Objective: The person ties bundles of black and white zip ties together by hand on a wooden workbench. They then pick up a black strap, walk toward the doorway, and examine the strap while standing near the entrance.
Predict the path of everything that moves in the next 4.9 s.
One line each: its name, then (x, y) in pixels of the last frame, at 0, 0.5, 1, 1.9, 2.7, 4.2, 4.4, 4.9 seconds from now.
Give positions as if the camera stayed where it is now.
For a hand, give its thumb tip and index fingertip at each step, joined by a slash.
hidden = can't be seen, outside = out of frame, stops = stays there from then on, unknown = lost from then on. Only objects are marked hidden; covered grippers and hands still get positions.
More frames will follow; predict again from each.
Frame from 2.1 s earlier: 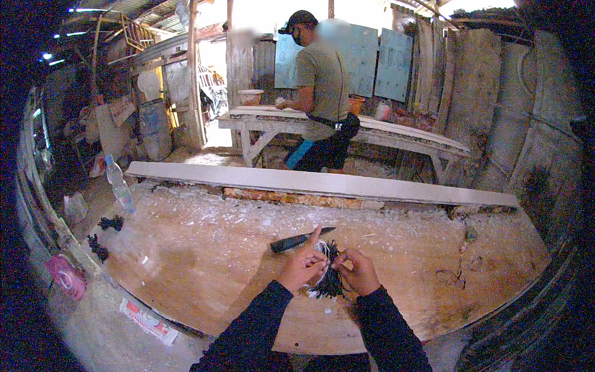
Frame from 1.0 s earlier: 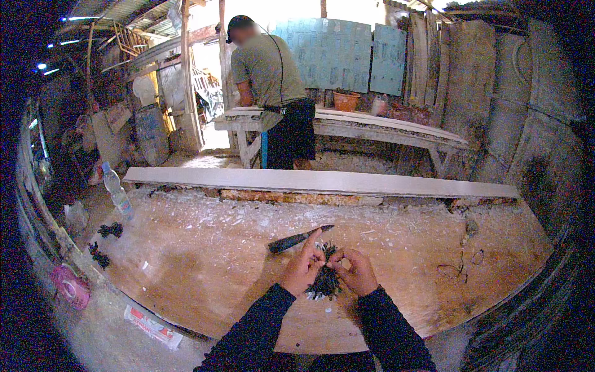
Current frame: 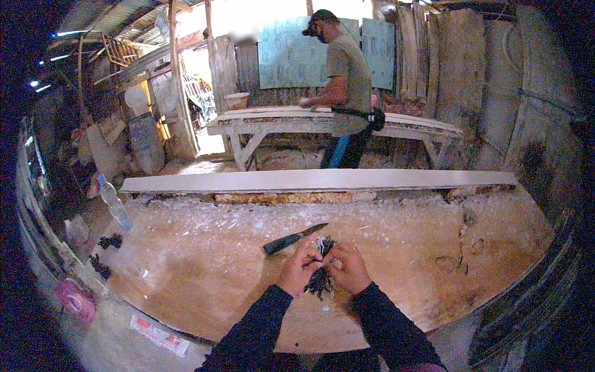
bundle of black and white zip ties: (321, 267) (321, 267) (319, 270) (320, 275) (318, 274) (322, 263) (322, 261) (320, 254)
left hand: (317, 264)/(313, 235) (316, 264)/(312, 232) (315, 266)/(318, 238) (311, 264)/(323, 246) (311, 257)/(315, 251) (325, 270)/(321, 256) (322, 268)/(320, 256) (318, 267)/(316, 261)

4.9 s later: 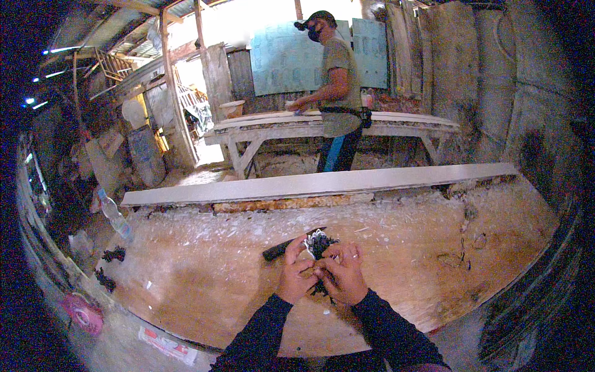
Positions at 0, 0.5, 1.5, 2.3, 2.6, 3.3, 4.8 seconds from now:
bundle of black and white zip ties: (319, 259) (319, 257) (320, 272) (320, 266) (320, 268) (235, 247) (176, 244)
knife with dark handle: (289, 245) (289, 245) (289, 245) (289, 245) (289, 245) (289, 245) (297, 308)
left hand: (318, 271)/(316, 266) (318, 269)/(318, 262) (321, 270)/(319, 267) (314, 260)/(315, 257) (315, 261)/(315, 259) (225, 238)/(223, 236) (294, 329)/(282, 314)
right hand: (320, 272)/(320, 266) (318, 272)/(320, 266) (332, 251)/(334, 251) (323, 265)/(323, 257) (322, 266)/(323, 257) (334, 252)/(337, 244) (296, 322)/(283, 308)

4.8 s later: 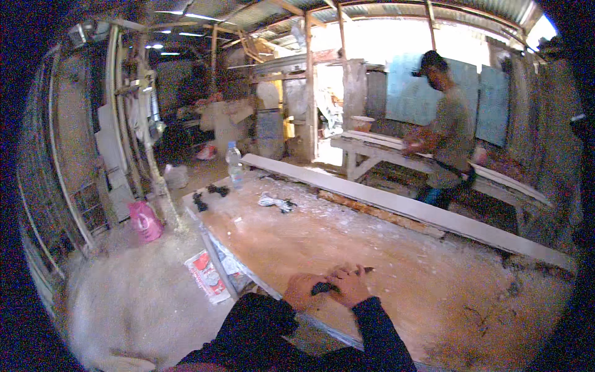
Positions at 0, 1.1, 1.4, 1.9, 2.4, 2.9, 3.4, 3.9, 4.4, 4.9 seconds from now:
knife with dark handle: (338, 282) (251, 215) (262, 224) hidden hidden hidden hidden hidden hidden hidden
long black strap: hidden hidden hidden (161, 143) (161, 143) (161, 143) (166, 157) (171, 164) (168, 149) (173, 152)
left hand: (325, 297)/(325, 282) (166, 315)/(158, 305) (144, 313)/(140, 307) (151, 260)/(151, 260) (133, 238)/(134, 239) (128, 208)/(129, 208) (150, 168)/(152, 169) (161, 141)/(163, 143) (171, 158)/(173, 159) (167, 132)/(173, 133)
right hand: (330, 294)/(328, 278) (241, 229)/(245, 217) (251, 234)/(257, 221) (210, 194)/(212, 188) (169, 193)/(168, 191) (155, 159)/(156, 160) (162, 162)/(162, 163) (178, 185)/(180, 188) (167, 134)/(167, 138) (186, 159)/(187, 161)

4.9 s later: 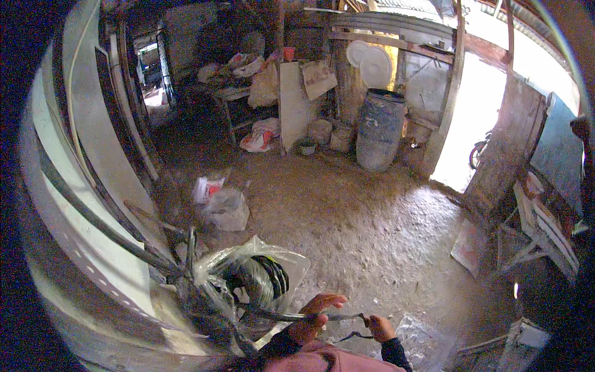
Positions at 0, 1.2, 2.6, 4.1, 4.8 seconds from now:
long black strap: (321, 318) (343, 314) (352, 321) (371, 310) (374, 312)
left hand: (328, 319)/(340, 296) (364, 292)/(376, 292) (378, 310)/(395, 299) (332, 299)/(344, 314) (375, 310)/(379, 300)
right hand: (365, 320)/(368, 325) (417, 285)/(415, 296) (413, 310)/(408, 320) (431, 309)/(425, 314) (382, 318)/(381, 320)

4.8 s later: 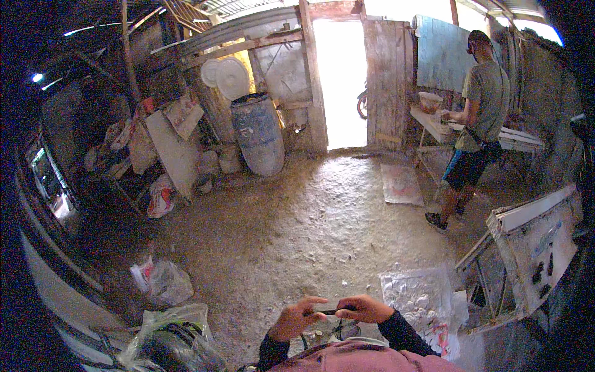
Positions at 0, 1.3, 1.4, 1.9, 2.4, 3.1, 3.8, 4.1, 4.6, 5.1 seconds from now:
long black strap: (329, 312) (326, 311) (323, 305) (354, 325) (368, 344) (410, 347) (356, 318) (359, 330) (371, 311) (366, 334)
left hand: (324, 313)/(322, 301) (288, 308)/(288, 299) (262, 298)/(261, 295) (341, 325)/(337, 299) (304, 316)/(304, 314) (409, 358)/(424, 339) (319, 309)/(310, 283) (353, 334)/(358, 320) (280, 296)/(278, 282) (363, 340)/(372, 325)
right hand: (338, 315)/(339, 315) (365, 309)/(366, 310) (382, 302)/(382, 305) (379, 325)/(379, 325) (421, 357)/(420, 361) (411, 351)/(409, 345) (388, 335)/(388, 336) (372, 337)/(371, 339) (414, 331)/(411, 332) (373, 339)/(367, 333)

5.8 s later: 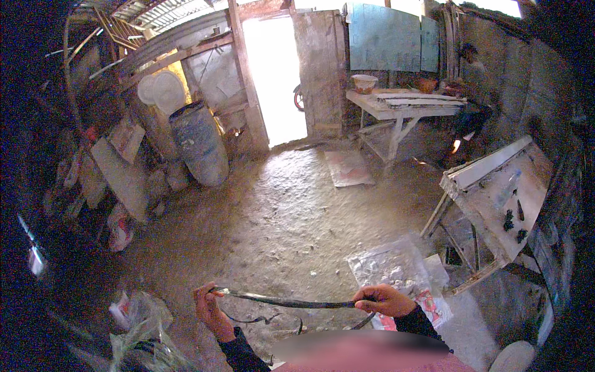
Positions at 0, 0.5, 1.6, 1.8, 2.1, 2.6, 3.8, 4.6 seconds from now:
long black strap: (288, 303) (276, 278) (265, 133) (269, 114) (278, 111) (279, 114) (318, 148) (326, 111)
left hand: (211, 295)/(216, 287) (206, 279)/(213, 277) (239, 147)/(235, 147) (261, 123)/(261, 117) (277, 115)/(280, 114) (267, 117)/(269, 120) unknown
right hand: (356, 307)/(353, 306) (337, 279)/(336, 280) (277, 122)/(279, 126) (272, 112)/(273, 116) (279, 106)/(280, 110) (290, 108)/(290, 111) (314, 151)/(314, 152) (325, 111)/(330, 114)

